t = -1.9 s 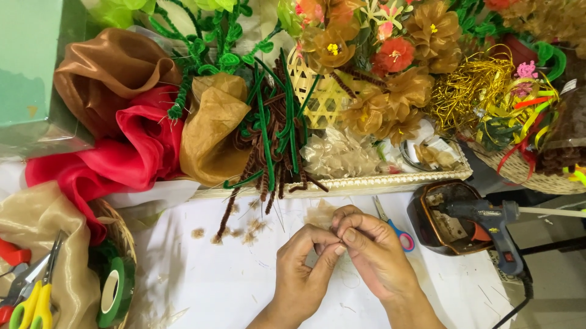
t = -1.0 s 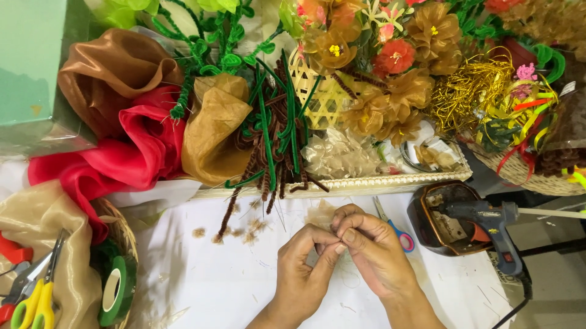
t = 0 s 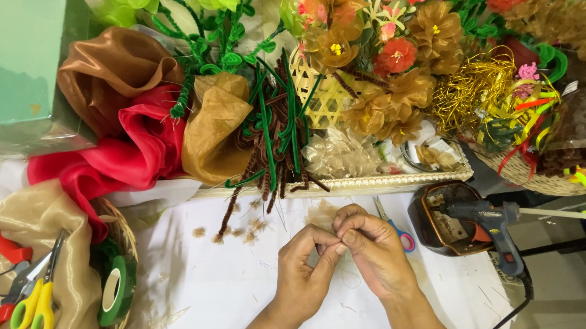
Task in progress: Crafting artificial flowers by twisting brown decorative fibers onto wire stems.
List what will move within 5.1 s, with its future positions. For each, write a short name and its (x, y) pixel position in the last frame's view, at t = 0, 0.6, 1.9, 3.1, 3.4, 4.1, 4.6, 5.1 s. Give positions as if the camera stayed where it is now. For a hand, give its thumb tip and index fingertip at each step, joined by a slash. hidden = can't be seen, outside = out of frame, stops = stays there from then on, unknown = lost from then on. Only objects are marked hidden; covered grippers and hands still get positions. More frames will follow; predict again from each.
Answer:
left hand: (343, 244)/(341, 246) (342, 244)/(340, 246) (343, 244)/(339, 244) (340, 244)/(340, 244) (341, 244)/(339, 244) (334, 244)/(336, 235) (329, 242)/(334, 243) (329, 243)/(331, 231)

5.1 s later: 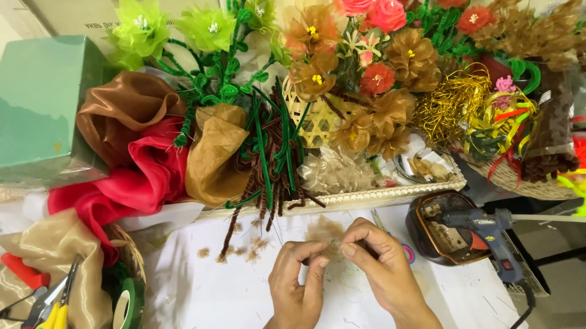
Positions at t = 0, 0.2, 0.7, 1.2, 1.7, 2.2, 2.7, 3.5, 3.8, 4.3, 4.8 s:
sheer tan fabric petal with thin wire: (334, 249) (334, 251) (332, 253) (336, 248) (330, 255) (332, 252) (328, 255) (338, 251) (348, 258) (352, 261) (352, 261)
left hand: (322, 257)/(324, 246) (330, 258)/(329, 243) (327, 255)/(329, 254) (329, 258)/(328, 241) (324, 257)/(324, 260) (327, 257)/(328, 249) (321, 254)/(323, 259) (332, 260)/(332, 251) (345, 266)/(340, 260) (356, 271)/(351, 269) (350, 271)/(352, 261)
right hand: (344, 247)/(343, 249) (342, 249)/(343, 253) (336, 252)/(336, 259) (341, 249)/(341, 254) (335, 254)/(336, 260) (336, 253)/(336, 259) (331, 258)/(330, 245) (347, 251)/(343, 245) (356, 250)/(353, 249) (357, 252)/(353, 256) (355, 247)/(351, 253)

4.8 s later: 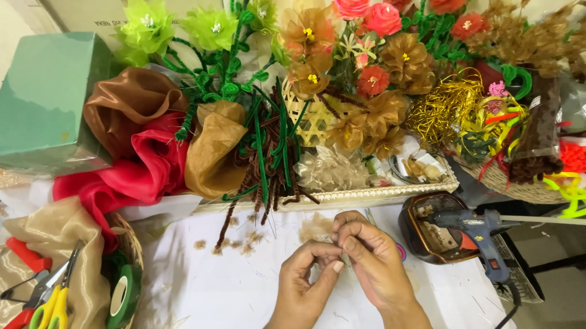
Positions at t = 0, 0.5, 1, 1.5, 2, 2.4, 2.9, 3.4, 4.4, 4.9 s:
left hand: (340, 262)/(342, 252) (334, 258)/(333, 252) stops

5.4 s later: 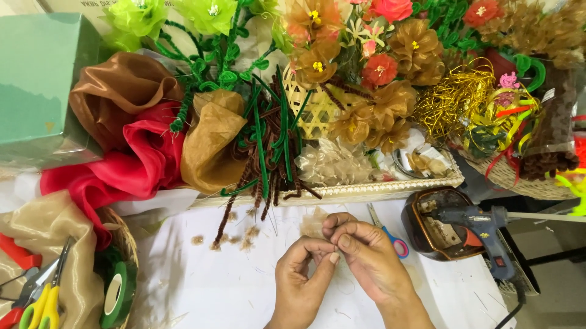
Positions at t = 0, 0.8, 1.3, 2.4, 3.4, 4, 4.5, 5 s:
sheer tan fabric petal with thin wire: (336, 248) (330, 249) (329, 250) (326, 253) (336, 245) stops
left hand: (335, 255)/(334, 250) (325, 252)/(327, 236) (323, 251)/(327, 251) (321, 251)/(322, 256) (330, 252)/(332, 245) (335, 256)/(335, 250) stops
right hand: (339, 240)/(336, 240) (334, 243)/(333, 245) (331, 251)/(332, 249) (329, 258)/(328, 244) (341, 240)/(338, 240) stops

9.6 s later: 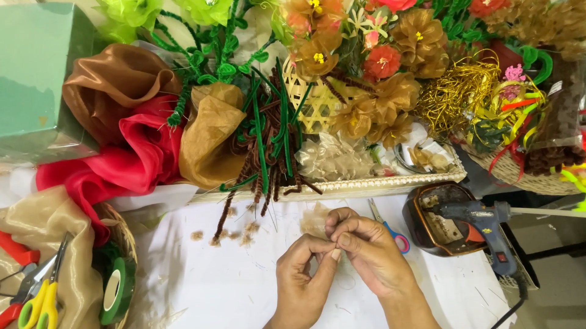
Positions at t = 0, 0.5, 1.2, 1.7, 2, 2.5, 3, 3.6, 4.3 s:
left hand: (337, 251)/(338, 253) (336, 251)/(338, 252) (335, 250)/(337, 252) (335, 250)/(337, 251) (335, 249)/(337, 250) (334, 251)/(336, 250) (330, 250)/(325, 235) (319, 248)/(325, 247) (321, 250)/(326, 248)
right hand: (339, 239)/(337, 238) (338, 240)/(337, 237) (338, 241)/(338, 237) (338, 239)/(337, 236) (337, 237)/(336, 234) (339, 238)/(336, 235) (336, 237)/(335, 237) (330, 245)/(331, 243) (329, 246)/(329, 244)

